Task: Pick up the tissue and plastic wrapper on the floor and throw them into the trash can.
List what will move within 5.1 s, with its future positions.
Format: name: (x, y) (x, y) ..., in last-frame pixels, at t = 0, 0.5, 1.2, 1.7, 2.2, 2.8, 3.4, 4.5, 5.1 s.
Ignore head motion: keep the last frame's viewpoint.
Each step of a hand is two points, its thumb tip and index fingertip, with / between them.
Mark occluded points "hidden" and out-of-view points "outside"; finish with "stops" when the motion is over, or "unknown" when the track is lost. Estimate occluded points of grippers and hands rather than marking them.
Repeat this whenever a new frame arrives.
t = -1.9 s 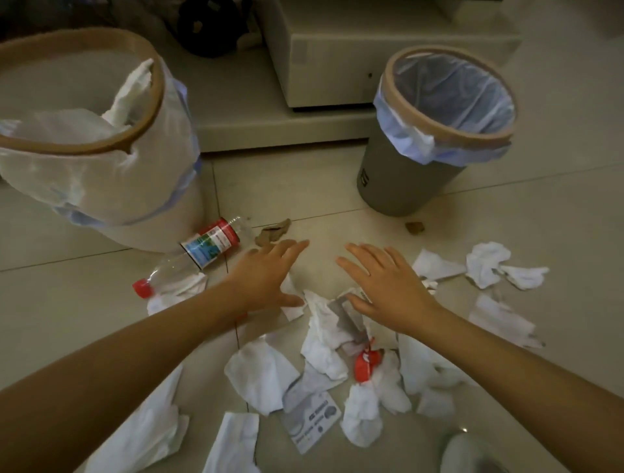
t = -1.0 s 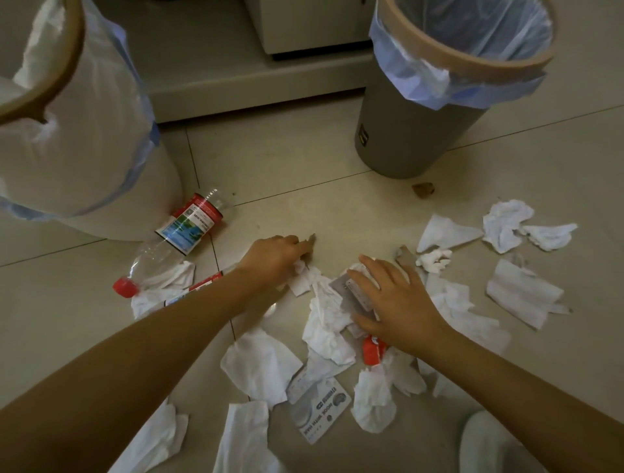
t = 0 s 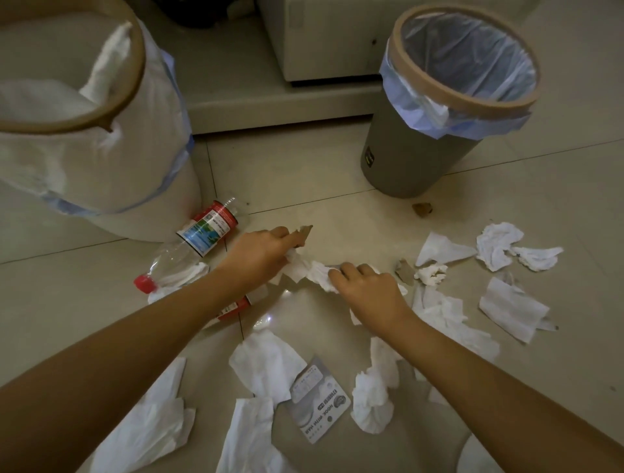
brown scrap with small tissue: (299, 244) (218, 196) outside hidden hidden hidden hidden hidden hidden
bunch of tissue and plastic wrappers: (330, 279) (256, 189) (70, 50) outside (63, 97) (43, 103) stops
pointed white tissue with small wad: (441, 254) (441, 254) (441, 254) (441, 254) (441, 254) (441, 254) (441, 254) (461, 257) (486, 220)
left hand: (284, 259)/(301, 235) (211, 236)/(223, 204) outside outside outside (335, 178)/(340, 121) (436, 276)/(445, 225) (436, 265)/(454, 256) (461, 236)/(477, 220)
right hand: (362, 302)/(347, 287) (286, 185)/(265, 174) (87, 51)/(75, 20) outside (27, 83)/outside (366, 210)/(364, 168) (461, 297)/(466, 262) (474, 302)/(485, 279) (486, 254)/(507, 236)

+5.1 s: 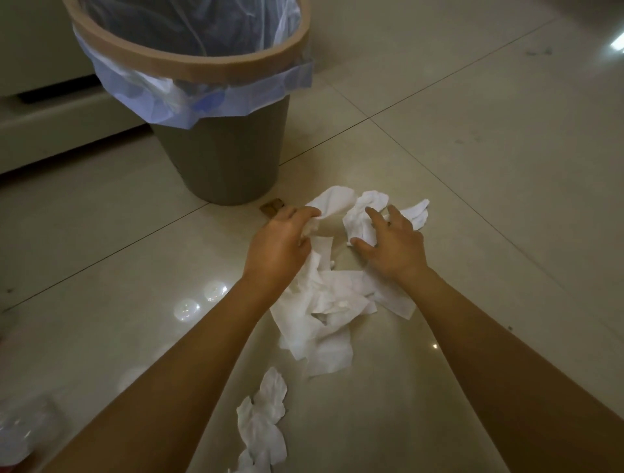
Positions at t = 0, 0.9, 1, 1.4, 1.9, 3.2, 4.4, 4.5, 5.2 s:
pointed white tissue with small wad: (329, 205) (247, 212) (222, 221) (134, 222) (126, 243) hidden hidden hidden hidden
crumpled white tissue: (363, 216) (307, 204) (289, 203) (244, 220) (263, 231) outside hidden hidden hidden
small twisted white tissue: (416, 214) (292, 253) (275, 252) hidden hidden (217, 279) stops
left hand: (307, 234)/(317, 209) (245, 250)/(236, 214) (222, 258)/(212, 223) (142, 253)/(125, 219) (130, 283)/(115, 246) unknown
right hand: (352, 238)/(369, 209) (309, 236)/(301, 214) (290, 236)/(283, 214) (258, 247)/(246, 233) (253, 264)/(259, 237) outside outside outside (223, 321)/(226, 264)

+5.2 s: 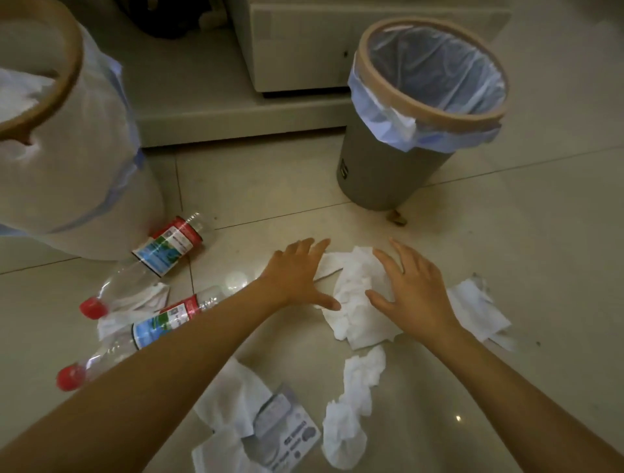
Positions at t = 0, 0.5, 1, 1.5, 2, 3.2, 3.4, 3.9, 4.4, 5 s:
large bunch of white tissues: (363, 297) (371, 309) (354, 263) (385, 268) (379, 271) (133, 132) (17, 89) outside outside outside
folded white tissue: (478, 310) (478, 310) (478, 310) (478, 307) (454, 307) (226, 124) (134, 57) outside hidden hidden
left hand: (339, 307)/(328, 237) (357, 296)/(362, 267) (333, 253)/(344, 246) (373, 256)/(380, 245) (372, 259)/(379, 247) (63, 139)/(62, 114) outside outside outside (100, 153)/(72, 84)
right hand: (365, 292)/(377, 252) (382, 333)/(397, 283) (386, 326)/(411, 270) (422, 319)/(455, 279) (443, 309)/(456, 279) (251, 147)/(212, 109) (169, 87)/(117, 31) outside outside (120, 168)/(118, 114)

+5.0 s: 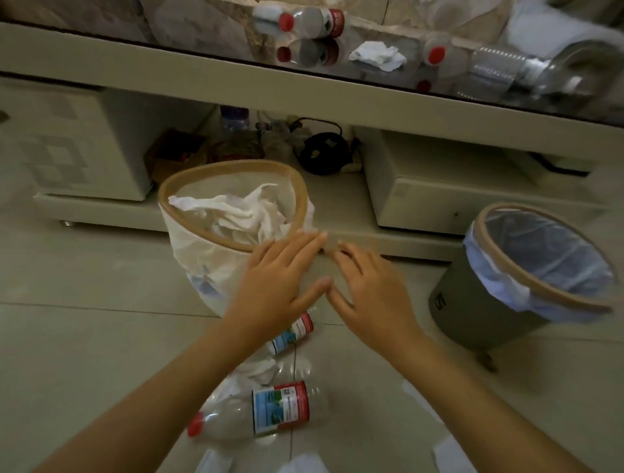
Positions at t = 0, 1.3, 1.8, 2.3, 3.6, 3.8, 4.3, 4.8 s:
flat white tissue sheet: (421, 400) (455, 402) (451, 366) (426, 363) (407, 450) (397, 444) (390, 405) (309, 264)
small brown scrap: (487, 362) (487, 362) (487, 362) (476, 372) outside outside (372, 396) (325, 262)
long crumpled white tissue: outside outside outside outside outside outside (410, 432) (335, 282)
left hand: (331, 277)/(323, 233) (465, 440)/(463, 392) (432, 373)/(442, 372) (409, 376)/(422, 371) (379, 455)/(400, 450) outside/(389, 455) (342, 399)/(383, 378) (285, 260)/(294, 239)
right hand: (325, 282)/(331, 249) (494, 453)/(507, 415) (482, 395)/(490, 368) (462, 388)/(471, 368) outside outside (426, 438)/(425, 403) (337, 287)/(344, 257)

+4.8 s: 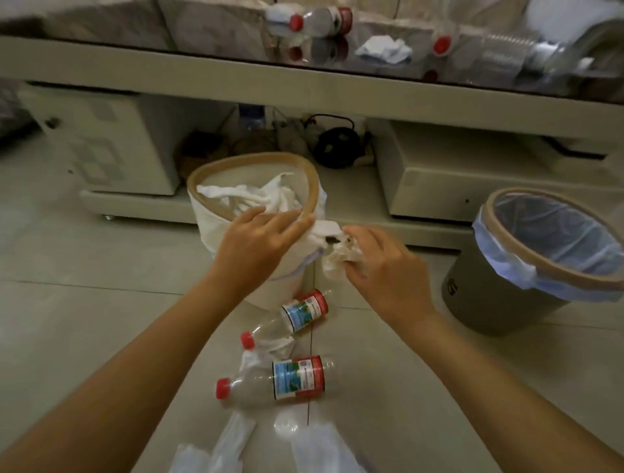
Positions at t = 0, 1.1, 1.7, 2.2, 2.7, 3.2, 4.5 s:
flat white tissue sheet: (317, 237) (258, 192) (269, 207) hidden hidden hidden hidden
long crumpled white tissue: (341, 256) (281, 193) (293, 194) hidden hidden hidden hidden
creased white tissue: (215, 451) (215, 451) (215, 451) (215, 451) outside (258, 463) (259, 201)
wide white tissue: (325, 449) (325, 449) (325, 449) (325, 449) (325, 449) (308, 463) (298, 233)
left hand: (296, 234)/(304, 216) (268, 194)/(256, 167) (304, 371)/(308, 319) (256, 445)/(282, 389) outside/(247, 435) (234, 457)/(242, 439) (254, 209)/(258, 194)
right hand: (343, 259)/(349, 232) (267, 201)/(272, 175) (317, 353)/(319, 316) (327, 446)/(321, 397) outside/(293, 426) outside/(297, 452) (315, 226)/(300, 199)

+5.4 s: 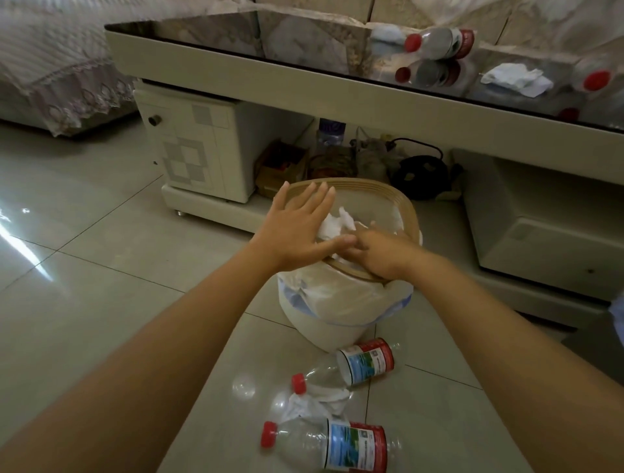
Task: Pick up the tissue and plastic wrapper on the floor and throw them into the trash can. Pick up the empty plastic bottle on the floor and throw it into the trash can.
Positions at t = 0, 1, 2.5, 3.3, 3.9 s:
clear plastic bottle with red cap: (348, 367) (348, 367) (337, 418) (563, 341) outside
clear plastic bottle with red cap: (331, 444) (331, 444) outside outside outside
left hand: (348, 235)/(334, 186) (365, 448)/(376, 361) (368, 433)/(329, 384) (609, 403)/(550, 288) outside
right hand: (337, 244)/(335, 225) (382, 434)/(385, 366) outside/(477, 470) outside outside

